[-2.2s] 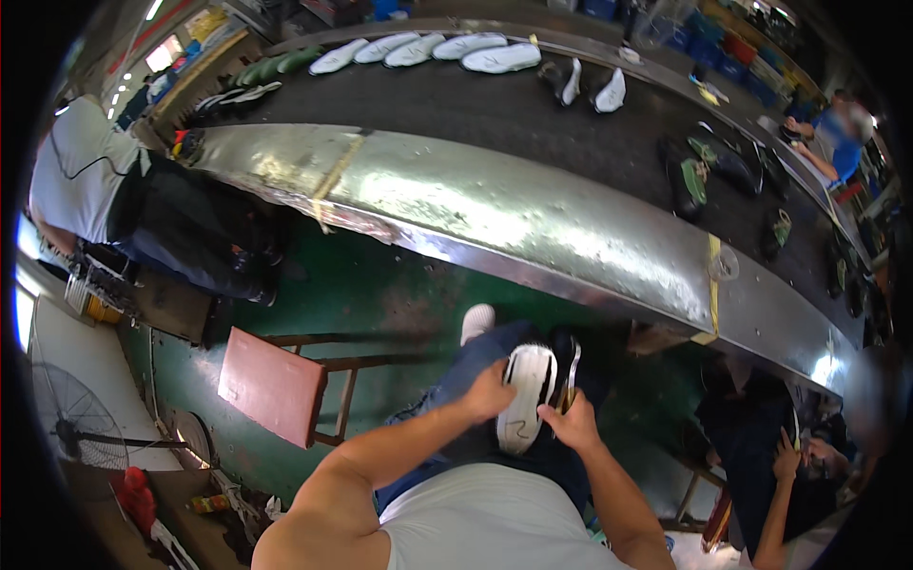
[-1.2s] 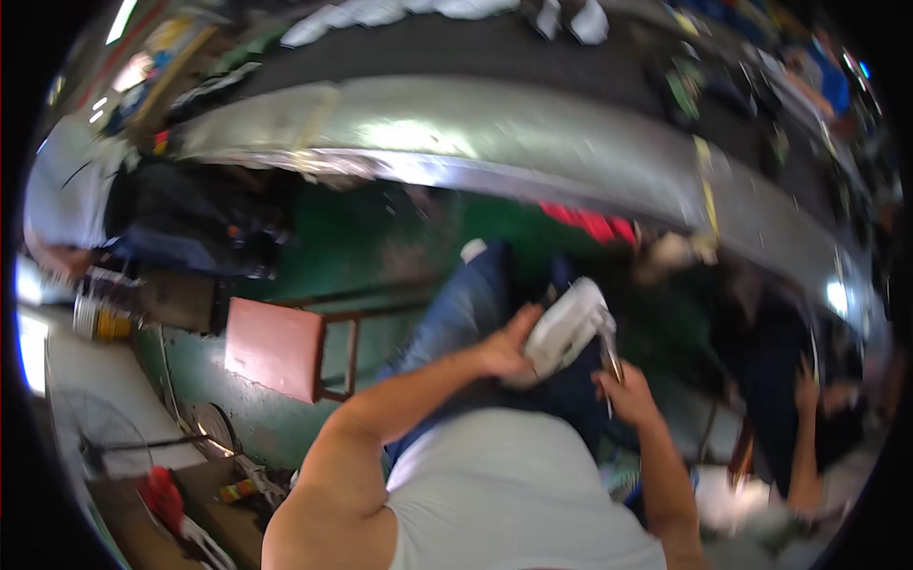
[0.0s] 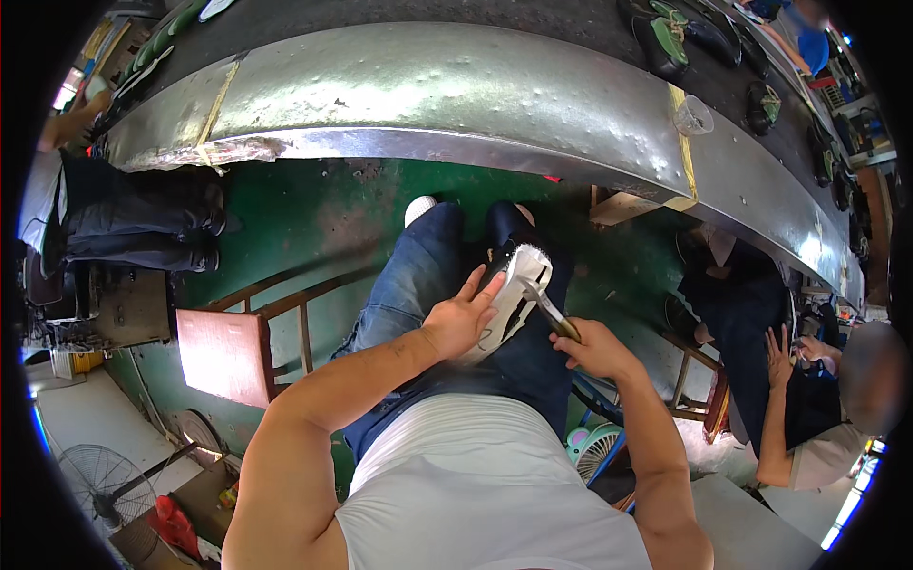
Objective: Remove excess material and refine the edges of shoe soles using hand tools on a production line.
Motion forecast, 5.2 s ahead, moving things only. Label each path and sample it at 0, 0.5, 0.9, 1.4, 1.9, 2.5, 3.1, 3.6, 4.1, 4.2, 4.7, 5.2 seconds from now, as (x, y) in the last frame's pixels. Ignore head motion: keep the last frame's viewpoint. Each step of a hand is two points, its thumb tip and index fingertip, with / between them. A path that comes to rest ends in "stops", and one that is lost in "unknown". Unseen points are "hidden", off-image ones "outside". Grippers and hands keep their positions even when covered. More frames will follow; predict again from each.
black shoe with white sole on green last: (508, 301) (500, 303) (519, 283) (496, 306) (507, 307) (492, 304) (490, 304) (493, 306) (490, 305) (493, 305) (506, 306) (502, 304)
metal lasting pliers: (548, 308) (535, 290) (594, 311) (570, 308) (528, 311) (512, 318) (544, 329) (546, 318) (505, 344) (506, 347) (516, 363) (533, 298)
left hand: (491, 313)/(501, 275) (480, 338)/(469, 289) (471, 318)/(491, 251) (509, 297)/(499, 258) (493, 310)/(483, 313) (486, 273)/(490, 265) (504, 274)/(493, 262) (515, 286)/(493, 275) (512, 284)/(493, 269) (510, 289)/(489, 271) (502, 325)/(484, 276) (502, 325)/(475, 277)
right hand: (556, 341)/(559, 336) (541, 322)/(546, 311) (571, 341)/(574, 329) (570, 349)/(572, 335) (542, 350)/(540, 344) (526, 336)/(530, 327) (558, 339)/(547, 348) (560, 351)/(561, 348) (528, 366)/(530, 347) (528, 366)/(533, 349) (554, 385)/(556, 363) (552, 348)/(550, 352)

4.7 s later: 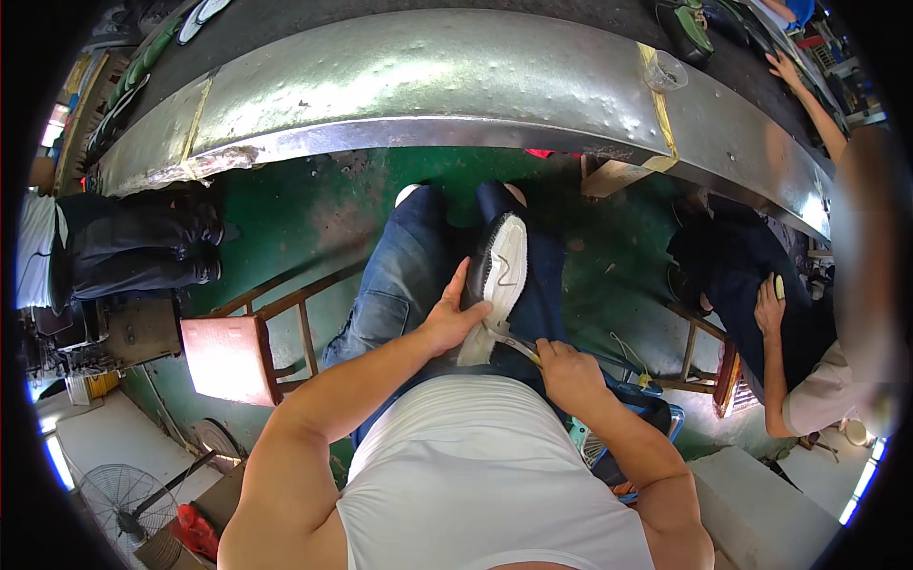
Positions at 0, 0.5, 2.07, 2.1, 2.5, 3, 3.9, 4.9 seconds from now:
black shoe with white sole on green last: (494, 286) (488, 286) (458, 155) (459, 156) (455, 151) (465, 34) outside outside
metal lasting pliers: (518, 345) (528, 279) (523, 335) stops
black shoe with white sole on green last: hidden hidden outside outside outside outside outside (379, 152)
left hand: (488, 306)/(466, 258) (487, 306)/(458, 260) (410, 155)/(486, 154) (410, 156)/(488, 156) (407, 155)/(484, 153) (413, 12)/(475, 21) outside (354, 229)/(355, 178)
right hand: (546, 363)/(547, 340) (537, 325)/(537, 330) (483, 268)/(485, 225) (483, 267)/(480, 237) (486, 262)/(481, 253) (585, 123)/(596, 100) (585, 136)/(592, 116) (520, 199)/(543, 137)

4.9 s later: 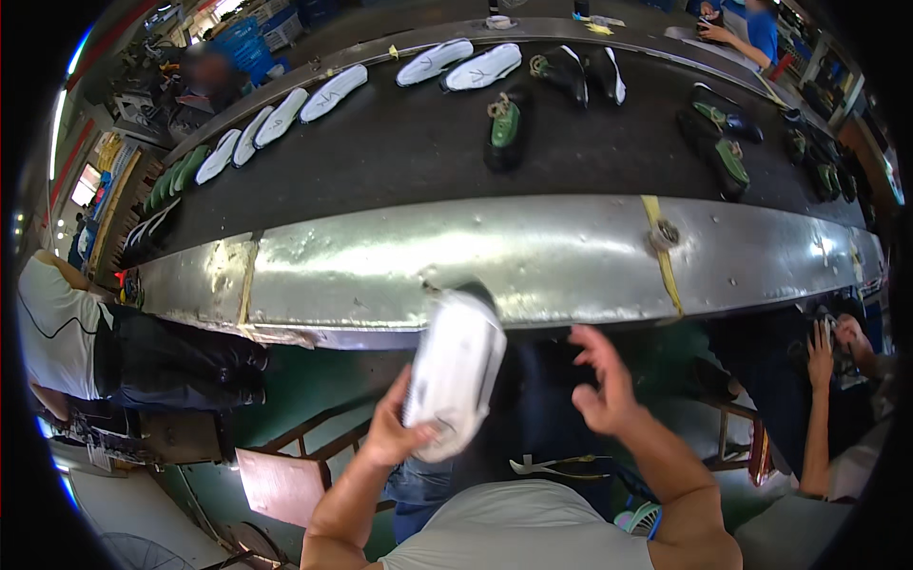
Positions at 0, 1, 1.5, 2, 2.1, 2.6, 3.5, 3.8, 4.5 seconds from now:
metal lasting pliers: (556, 466) (556, 466) (556, 466) (577, 427) (550, 415) (524, 390) (519, 378) (533, 379) (616, 400)
black shoe with white sole on green last: (455, 370) (545, 457) (535, 459) (468, 478) (464, 476) (452, 469) (473, 458) (474, 456) (546, 446)
left hand: (436, 426)/(424, 370) (573, 407)/(564, 378) (547, 407)/(541, 372) (463, 427)/(455, 391) (455, 422)/(450, 389) (449, 415)/(444, 387) (465, 414)/(454, 377) (473, 445)/(452, 410) (531, 469)/(523, 420)
right hand: (572, 393)/(586, 332) (594, 396)/(590, 381) (586, 479)/(590, 454) (570, 495)/(557, 479) (545, 484)/(534, 472) (503, 447)/(505, 448) (506, 437)/(519, 429) (508, 439)/(524, 424) (601, 457)/(606, 455)

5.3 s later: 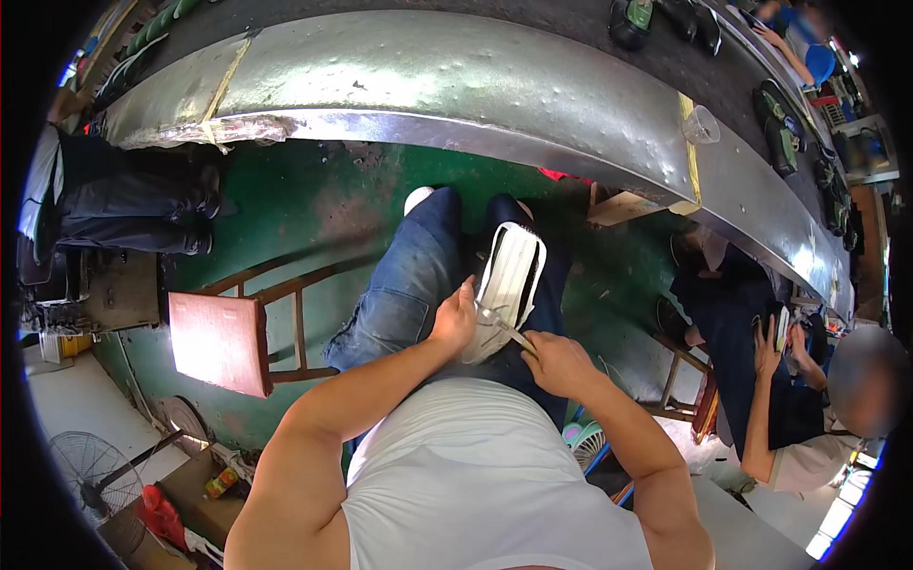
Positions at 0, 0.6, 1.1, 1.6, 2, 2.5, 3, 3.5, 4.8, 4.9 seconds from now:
metal lasting pliers: (508, 331) (534, 319) (528, 270) (541, 308) (577, 323) (530, 318) (523, 298) (525, 303) (510, 335) (520, 349)
black shoe with white sole on green last: (504, 291) (517, 290) (509, 286) (513, 288) (528, 273) (504, 287) (499, 288) (499, 287) (493, 293) (497, 295)
left hand: (466, 284)/(471, 278) (494, 311)/(503, 277) (498, 313)/(512, 277) (480, 338)/(479, 275) (555, 268)/(567, 196) (479, 290)/(478, 272) (480, 266)/(491, 255) (497, 261)/(496, 250) (500, 275)/(493, 267) (498, 287)/(488, 271)
right hand: (528, 354)/(533, 345) (546, 338)/(550, 325) (539, 290)/(548, 286) (542, 336)/(546, 330) (559, 348)/(559, 341) (544, 352)/(548, 317) (536, 325)/(543, 320) (529, 329)/(516, 332) (527, 354)/(528, 334) (533, 368)/(535, 355)

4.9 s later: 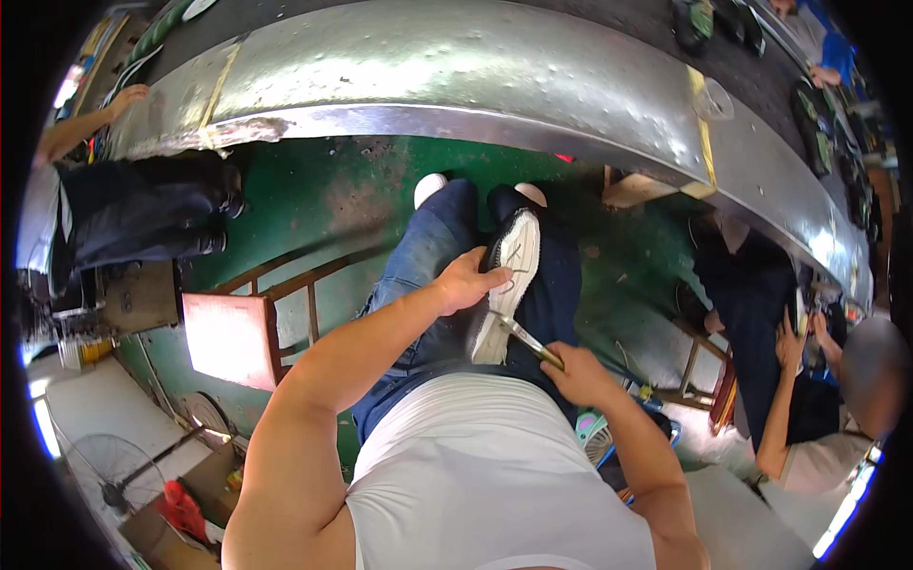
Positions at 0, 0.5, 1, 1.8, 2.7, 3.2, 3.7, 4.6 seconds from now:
metal lasting pliers: (528, 341) (527, 362) (558, 286) (584, 48) (557, 16) (569, 16) (594, 53) (584, 243)
black shoe with white sole on green last: (504, 285) (513, 281) (507, 277) outside outside outside stops
black shoe with white sole on green last: hidden hidden hidden outside outside outside (470, 78) (504, 302)
left hand: (505, 277)/(496, 260) (506, 301)/(490, 258) (497, 325)/(474, 267) outside outside outside (391, 175)/(394, 132) (558, 282)/(548, 242)
right hand: (542, 360)/(544, 347) (550, 380)/(553, 369) (566, 331)/(559, 327) (600, 72)/(618, 55) (580, 43)/(595, 29) (587, 44)/(604, 31) (592, 84)/(603, 80) (561, 288)/(580, 260)

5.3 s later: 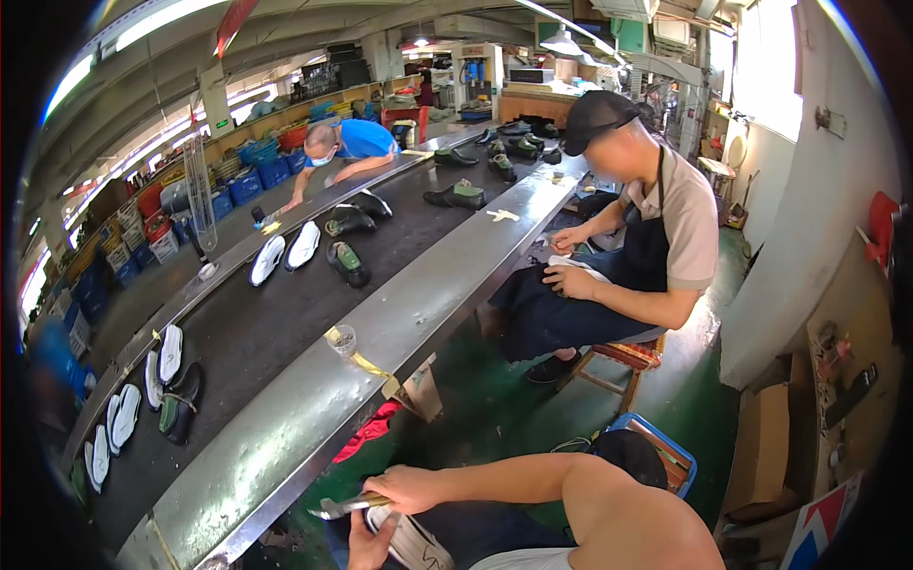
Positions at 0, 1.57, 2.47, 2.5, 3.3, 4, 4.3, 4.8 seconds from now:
metal lasting pliers: (351, 506) (393, 541) (398, 518) (395, 517) (442, 512) (430, 549) (410, 525) (390, 520)
black shoe with white sole on green last: (408, 540) (378, 568) (404, 551) (402, 550) (405, 539) stops
left hand: (391, 517)/(369, 495) (350, 551)/(336, 536) (361, 568)/(347, 565) (353, 568)/(342, 568) (418, 561)/(393, 533) (382, 551)/(398, 545) (390, 548)/(378, 539) (415, 552)/(393, 535)
right hand: (384, 503)/(371, 492) (414, 546)/(408, 535) (411, 546)/(409, 533) (413, 545)/(408, 533) (460, 526)/(460, 518) (455, 552)/(446, 546) (437, 526)/(425, 516) (406, 524)/(413, 518)

